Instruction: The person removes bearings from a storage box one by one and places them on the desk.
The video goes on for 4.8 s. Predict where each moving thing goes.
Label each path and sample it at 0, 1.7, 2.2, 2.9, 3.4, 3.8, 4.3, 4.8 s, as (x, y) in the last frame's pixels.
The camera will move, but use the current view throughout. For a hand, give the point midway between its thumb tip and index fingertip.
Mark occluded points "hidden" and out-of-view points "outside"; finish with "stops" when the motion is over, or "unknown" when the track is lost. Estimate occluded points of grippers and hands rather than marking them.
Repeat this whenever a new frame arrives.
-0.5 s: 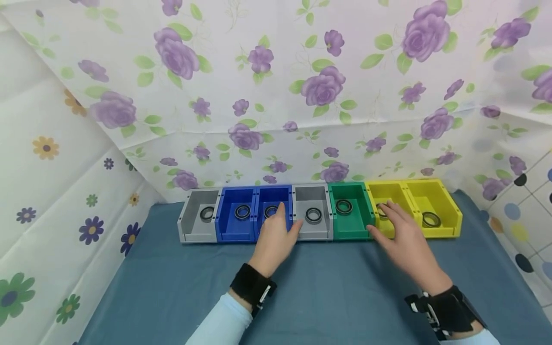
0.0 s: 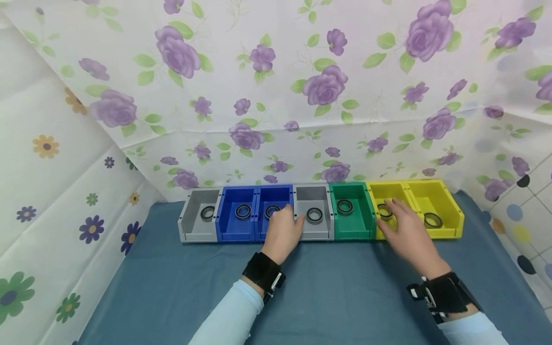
black and silver ring bearing: (433, 220) (427, 213) (428, 213) (430, 214) (442, 212) (432, 221) (413, 238) (409, 250)
right hand: (374, 210) (416, 213) unknown

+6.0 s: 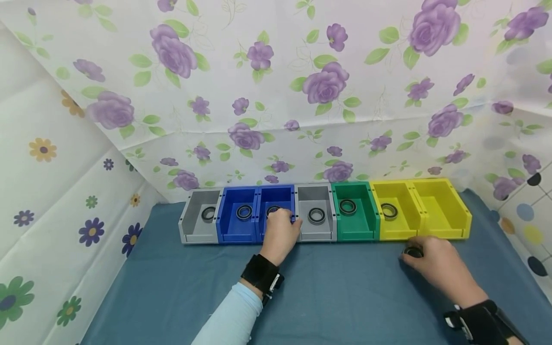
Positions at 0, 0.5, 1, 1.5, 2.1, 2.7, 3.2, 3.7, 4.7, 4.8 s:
black and silver ring bearing: (389, 210) (389, 210) (389, 210) (389, 210) hidden hidden hidden (388, 210) (395, 200) (394, 201)
right hand: (396, 249) (392, 215) (385, 208) (380, 208) (379, 208) (378, 213) (379, 216) (379, 209) (382, 198) (382, 200)

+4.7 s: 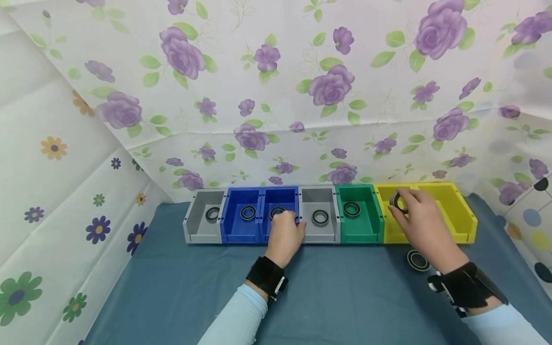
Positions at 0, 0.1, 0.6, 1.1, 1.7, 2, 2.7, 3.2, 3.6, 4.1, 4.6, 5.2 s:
black and silver ring bearing: (399, 202) (399, 204) (399, 219) (397, 238) (392, 254) (391, 257) stops
right hand: (386, 200) (386, 202) (384, 216) (381, 234) (377, 249) (375, 253) (376, 255) (376, 255) (374, 253) (363, 217) (345, 201) (339, 205)

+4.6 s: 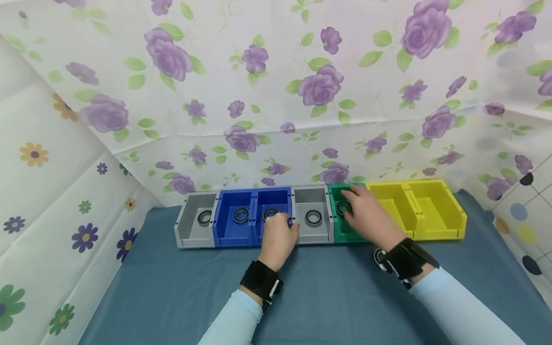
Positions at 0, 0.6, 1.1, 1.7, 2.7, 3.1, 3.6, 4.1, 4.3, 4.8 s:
black and silver ring bearing: (344, 208) (341, 208) hidden hidden (342, 220) (347, 215) (364, 204) (364, 218) (362, 225) (359, 243)
right hand: (337, 201) (332, 205) (333, 209) (336, 215) (336, 223) (337, 217) (348, 203) (348, 216) (347, 223) (344, 241)

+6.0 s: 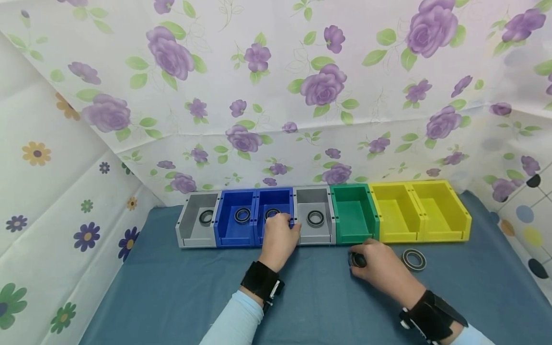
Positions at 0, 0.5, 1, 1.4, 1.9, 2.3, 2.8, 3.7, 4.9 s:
left hand: (293, 218) (293, 218) (293, 218) (293, 218) (293, 218) (293, 219) (294, 219) (294, 220) (319, 205)
right hand: (345, 258) (345, 259) (345, 258) (346, 251) (355, 218) (365, 205) (365, 210) stops

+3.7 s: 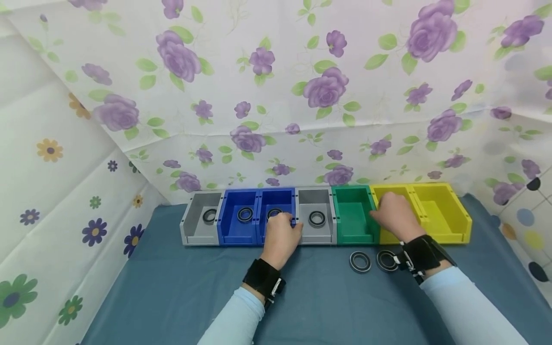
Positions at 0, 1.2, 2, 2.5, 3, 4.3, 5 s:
black and silver ring bearing: (317, 218) hidden hidden hidden (323, 215) (321, 243) (332, 258)
left hand: (296, 220) (320, 205) (322, 220) (319, 221) (318, 217) (323, 239) (333, 254)

